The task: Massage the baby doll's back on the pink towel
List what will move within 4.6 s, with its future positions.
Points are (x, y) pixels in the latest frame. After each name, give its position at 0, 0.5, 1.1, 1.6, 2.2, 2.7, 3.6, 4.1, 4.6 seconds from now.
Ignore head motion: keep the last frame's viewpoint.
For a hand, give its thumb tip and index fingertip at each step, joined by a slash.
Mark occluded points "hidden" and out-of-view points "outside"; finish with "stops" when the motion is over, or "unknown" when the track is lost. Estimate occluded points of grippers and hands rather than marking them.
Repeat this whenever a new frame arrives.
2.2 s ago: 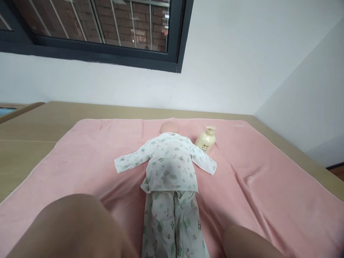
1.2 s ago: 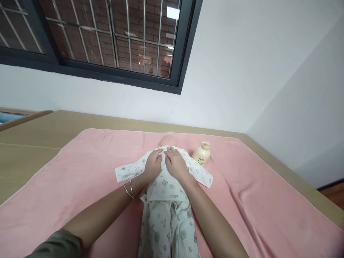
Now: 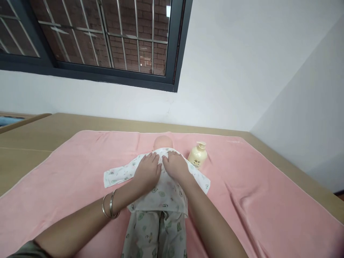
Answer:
left hand: (160, 162)/(160, 155) (160, 162)/(161, 155) (159, 162)/(158, 154) (156, 155)/(157, 150) (158, 160)/(156, 154) (158, 162)/(156, 158) (156, 154)/(156, 160) (158, 159)/(158, 161) (158, 157)/(157, 156)

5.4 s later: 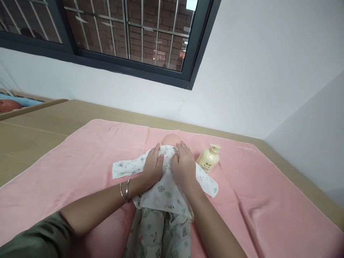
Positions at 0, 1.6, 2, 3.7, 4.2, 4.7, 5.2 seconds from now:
baby doll in white patterned pajamas: (163, 195) (167, 189) stops
left hand: (161, 154)/(160, 143) (198, 144)/(203, 144) (198, 137)/(204, 144) (178, 170)/(204, 161) (161, 194)/(167, 150) (135, 144)/(162, 139) unknown
right hand: (176, 154)/(174, 144) (291, 163)/(276, 138) (219, 152)/(210, 145) (159, 184)/(180, 138) (128, 241)/(123, 187) (106, 233)/(101, 202) (132, 213)/(132, 173)

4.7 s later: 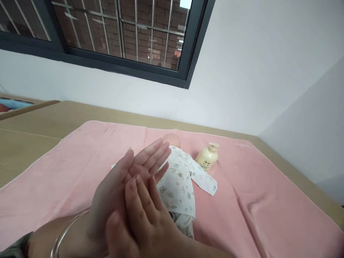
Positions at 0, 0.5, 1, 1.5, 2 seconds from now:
baby doll in white patterned pajamas: (171, 192) (171, 192) (164, 195) stops
right hand: (108, 239)/(102, 207) (134, 216)/(133, 176) (163, 163)/(160, 154) (168, 160)/(169, 151) (169, 159)/(171, 150)

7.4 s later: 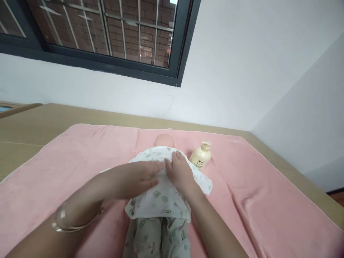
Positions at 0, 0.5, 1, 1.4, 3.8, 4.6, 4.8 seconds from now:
right hand: (167, 159)/(172, 152) (166, 159)/(170, 151) (166, 158)/(170, 152) (166, 158)/(170, 150) (163, 164)/(165, 155) (166, 157)/(166, 154) (167, 155)/(169, 151)

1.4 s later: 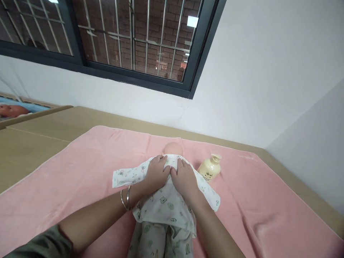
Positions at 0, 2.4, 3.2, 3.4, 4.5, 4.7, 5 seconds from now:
left hand: (166, 164)/(169, 159) (166, 170)/(167, 170) (167, 165)/(167, 161) (169, 168)/(167, 161) (167, 165)/(167, 167) (168, 170)/(168, 165) (168, 174)/(172, 171)
right hand: (174, 166)/(178, 159) (171, 171)/(173, 163) (174, 164)/(174, 162) (175, 163)/(177, 159) (171, 172)/(174, 162) (174, 169)/(173, 164) (173, 169)/(176, 161)

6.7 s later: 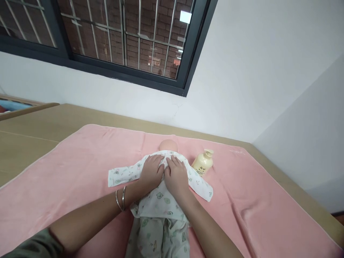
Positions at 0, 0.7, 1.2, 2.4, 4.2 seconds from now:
left hand: (162, 163)/(165, 158) (170, 158)/(173, 154) (186, 141)/(200, 145) (157, 152)/(180, 158) (160, 153)/(180, 156)
right hand: (169, 166)/(166, 157) (197, 154)/(188, 144) (208, 152)/(202, 146) (138, 201)/(139, 170) (160, 189)/(158, 160)

